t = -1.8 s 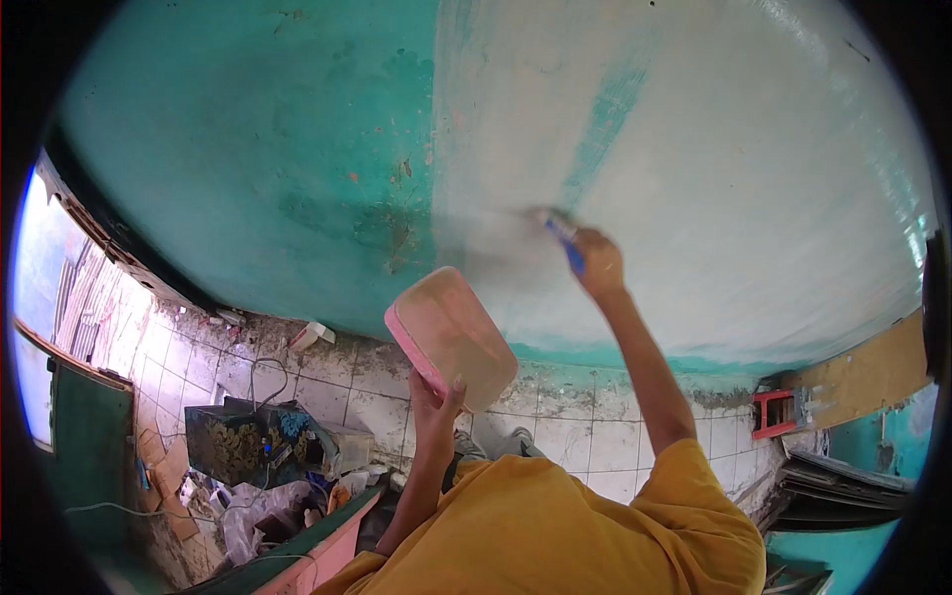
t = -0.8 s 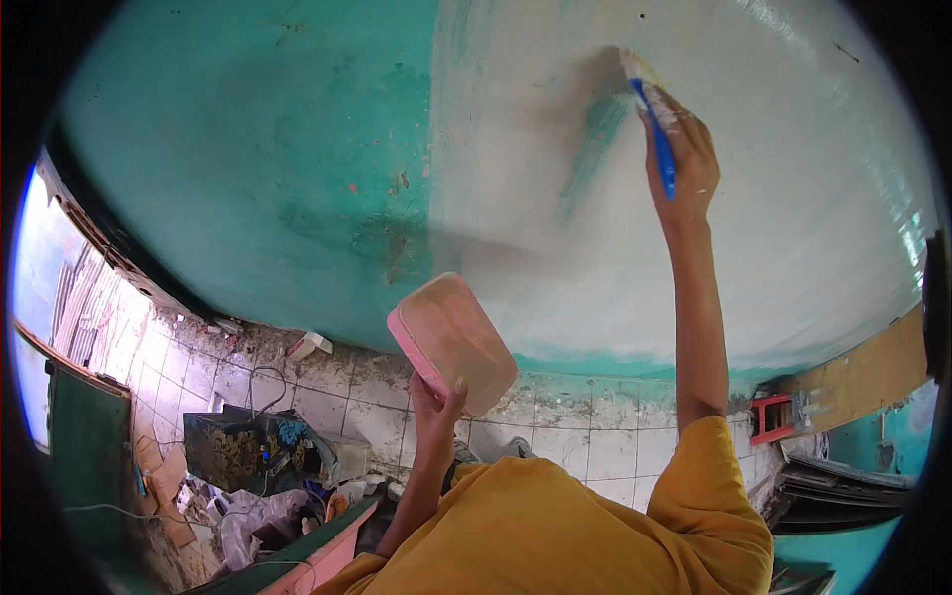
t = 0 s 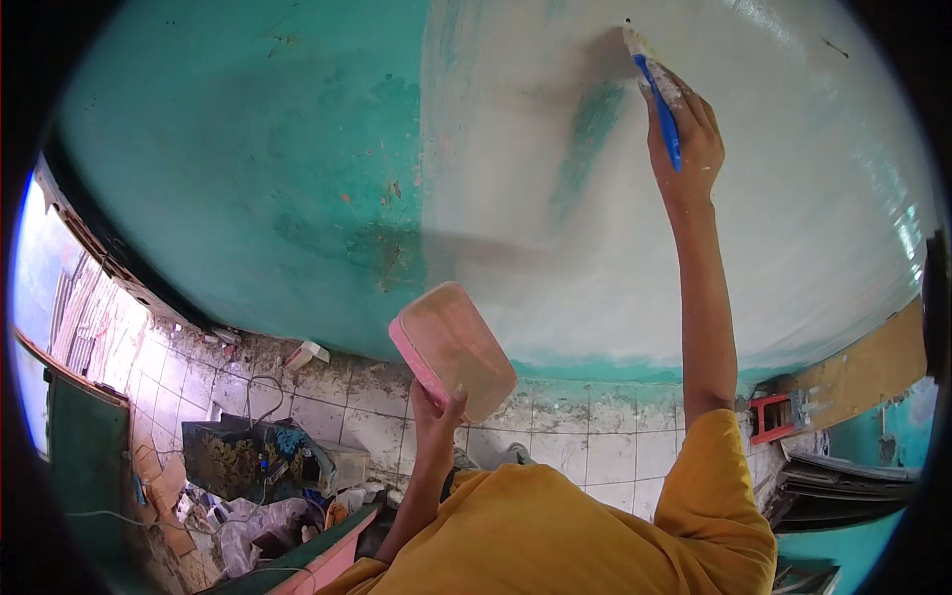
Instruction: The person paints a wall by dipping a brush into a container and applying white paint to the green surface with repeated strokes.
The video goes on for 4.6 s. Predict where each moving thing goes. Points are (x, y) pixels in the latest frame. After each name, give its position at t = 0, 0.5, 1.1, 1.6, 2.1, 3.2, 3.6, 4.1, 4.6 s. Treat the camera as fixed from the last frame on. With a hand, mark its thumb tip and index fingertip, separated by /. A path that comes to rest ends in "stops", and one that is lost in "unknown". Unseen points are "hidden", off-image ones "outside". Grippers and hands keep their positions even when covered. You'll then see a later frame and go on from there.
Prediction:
pink plastic paint container: (452, 351) (450, 348) (450, 350) (454, 355) (453, 357) (467, 313) (473, 319) (457, 323) (472, 323)
blue-handled paintbrush: (654, 89) (554, 236) (561, 240) (661, 96) (550, 250) (563, 345) (549, 351) (567, 348) (595, 308)
left hand: (461, 390)/(436, 370) (458, 388)/(432, 367) (460, 388)/(435, 368) (464, 395)/(439, 375) (461, 397)/(436, 375) (486, 367)/(455, 336) (498, 374)/(458, 337) (484, 378)/(440, 347) (497, 369)/(453, 345)
right hand: (655, 101)/(653, 71) (563, 248)/(549, 229) (569, 251)/(554, 225) (660, 97)/(661, 78) (558, 258)/(552, 245) (558, 335)/(552, 334) (535, 345)/(540, 348) (561, 339)/(566, 350) (587, 299)/(588, 308)

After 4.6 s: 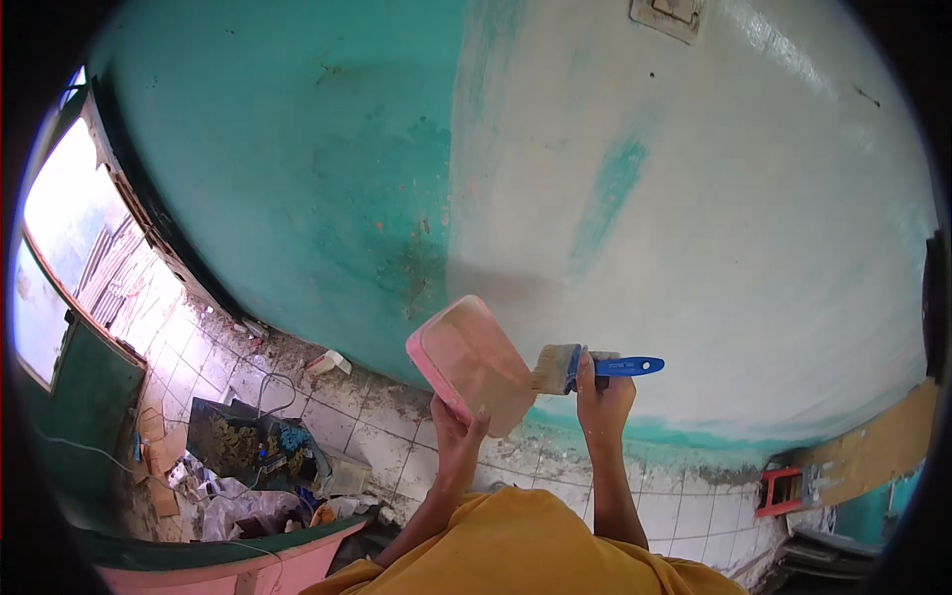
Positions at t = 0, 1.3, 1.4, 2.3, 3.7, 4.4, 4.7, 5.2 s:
pink plastic paint container: (472, 364) (407, 331) (403, 331) (387, 325) (393, 327) (413, 314) (420, 317) (396, 323)
blue-handled paintbrush: (592, 367) (483, 62) (466, 139) (460, 141) (503, 7) outside hidden (467, 184)
left hand: (486, 411)/(452, 381) (399, 366)/(393, 349) (396, 365)/(391, 350) (377, 357)/(375, 343) (389, 354)/(383, 327) (412, 338)/(408, 315) (413, 349)/(410, 328) (387, 355)/(383, 341)
right hand: (585, 357)/(585, 366) (500, 68)/(480, 47) (481, 147)/(470, 126) (463, 148)/(461, 135) (485, 15)/(509, 15) outside unknown

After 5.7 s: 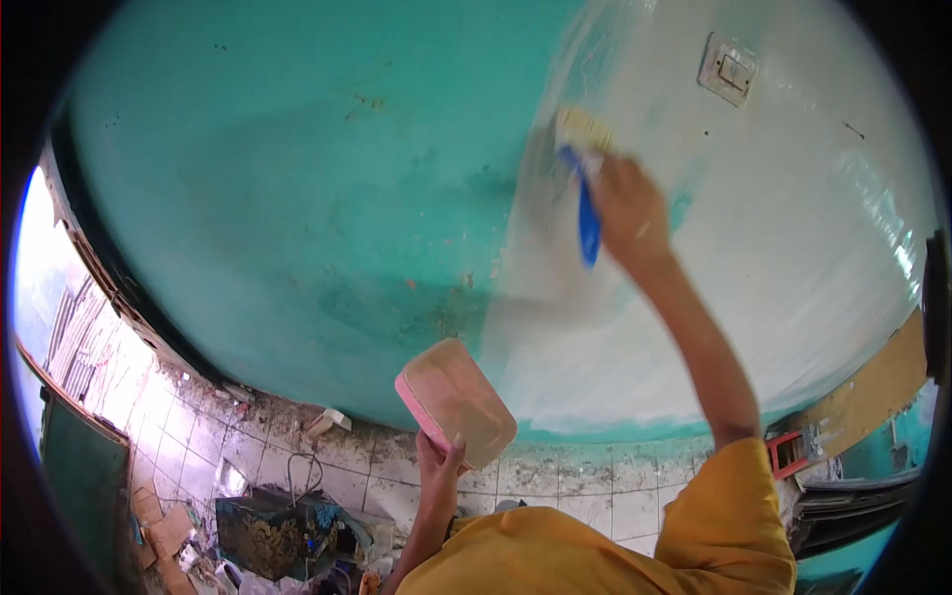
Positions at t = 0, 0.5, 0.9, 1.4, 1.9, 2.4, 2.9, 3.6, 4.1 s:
pink plastic paint container: (455, 403) (456, 403) (440, 407) (442, 409) (469, 401) (539, 429) (554, 479) (457, 499) (461, 521)
blue-handled paintbrush: (583, 178) (569, 224) (509, 355) (559, 352) (550, 427) (621, 437) (641, 453) (510, 406) (488, 405)
left hand: (459, 438)/(439, 421) (459, 437)/(440, 422) (445, 440)/(428, 426) (449, 440)/(430, 427) (489, 439)/(457, 417) (568, 461)/(524, 446) (583, 504)/(542, 497) (477, 522)/(448, 514) (481, 543)/(455, 535)
right hand: (594, 187)/(590, 163) (568, 233)/(556, 213) (513, 360)/(504, 340) (555, 346)/(557, 335) (539, 418)/(538, 411) (611, 433)/(609, 425) (639, 442)/(630, 441) (511, 407)/(511, 394) (494, 409)/(486, 399)

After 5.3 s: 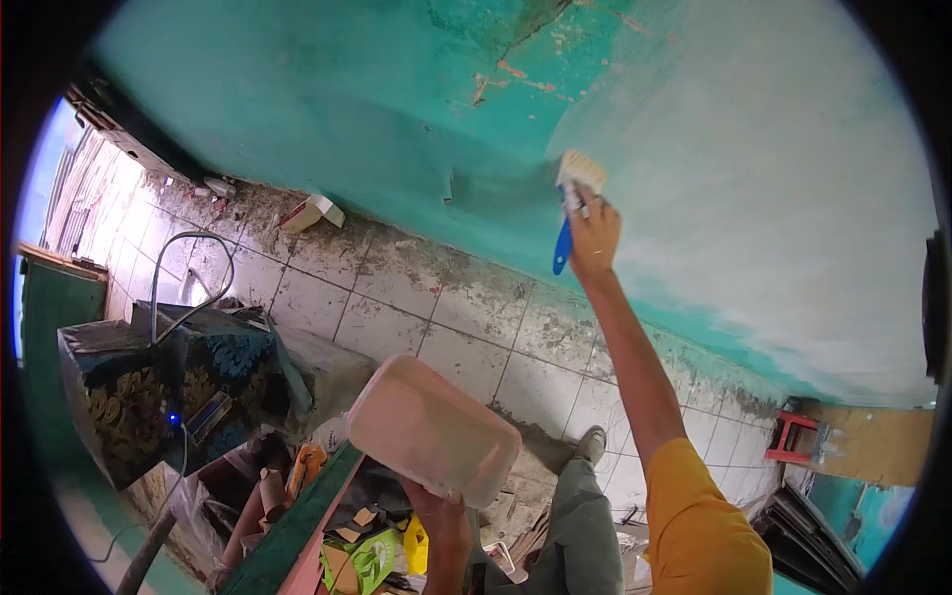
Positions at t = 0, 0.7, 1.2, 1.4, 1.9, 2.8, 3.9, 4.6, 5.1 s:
pink plastic paint container: (434, 430) (460, 373) (578, 353) (609, 365) (594, 359) (629, 366) (504, 378) (428, 377) (421, 382)
blue-handled paintbrush: (573, 205) (666, 241) (676, 414) (681, 415) (693, 419) (732, 401) (605, 316) (561, 209) (536, 240)
left hand: (456, 491)/(408, 446) (488, 435)/(438, 392) (605, 421)/(544, 373) (637, 431)/(579, 382) (624, 418)/(566, 381) (660, 420)/(605, 386) (535, 430)/(487, 395) (448, 437)/(413, 397) (435, 438)/(406, 399)
right hand: (571, 211)/(569, 189) (663, 231)/(667, 216) (668, 410)/(670, 398) (669, 413)/(669, 406) (693, 426)/(686, 425) (756, 395)/(740, 405) (599, 324)/(597, 313) (559, 208)/(543, 223) (533, 253)/(531, 255)

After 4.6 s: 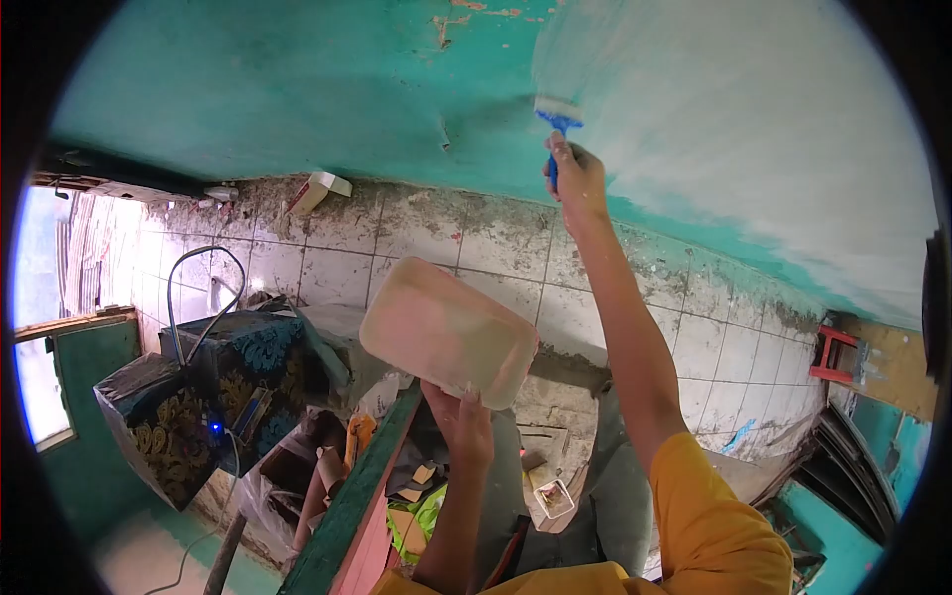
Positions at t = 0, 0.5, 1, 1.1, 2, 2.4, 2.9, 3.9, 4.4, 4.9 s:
pink plastic paint container: (448, 332) (443, 337) (453, 336) (452, 334) (446, 334) (442, 338) (447, 332) (447, 332) (438, 326) (431, 321)
blue-handled paintbrush: (558, 134) (544, 169) (599, 86) (574, 123) (574, 131) (537, 193) (573, 112) (577, 132) (601, 116) (556, 191)
right hand: (554, 133)/(543, 151) (543, 183)/(542, 185) (598, 123)/(577, 123) (569, 155)/(557, 153) (567, 159)/(550, 161) (533, 201)/(523, 210) (573, 153)/(556, 157) (576, 167)/(561, 179) (606, 153)/(582, 167) (557, 207)/(546, 219)

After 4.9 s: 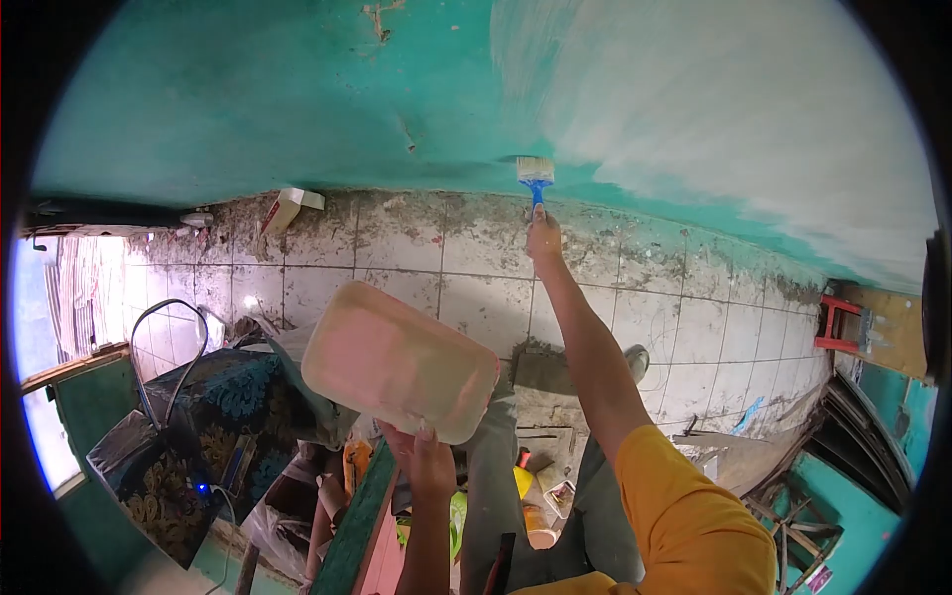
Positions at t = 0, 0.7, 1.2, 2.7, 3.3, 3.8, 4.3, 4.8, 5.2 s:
pink plastic paint container: (400, 361) (427, 359) (448, 348) (638, 321) (608, 323) (517, 360) (473, 353) (449, 365) (438, 363)
blue-handled paintbrush: (535, 186) (545, 184) (590, 159) (749, 367) (746, 330) (648, 247) (554, 184) (568, 153) (538, 198)
left hand: (429, 428)/(387, 385) (452, 425)/(422, 387) (469, 411)/(432, 371) (681, 386)/(611, 337) (641, 384)/(584, 343) (558, 416)/(500, 379) (502, 408)/(456, 373) (476, 422)/(431, 384) (468, 421)/(426, 387)
right hand: (538, 203)/(528, 218) (544, 205)/(534, 220) (593, 202)/(577, 216) (795, 366)/(782, 368) (801, 328)/(777, 330) (676, 282)/(665, 273) (560, 192)/(555, 203) (571, 191)/(557, 196) (543, 210)/(531, 223)

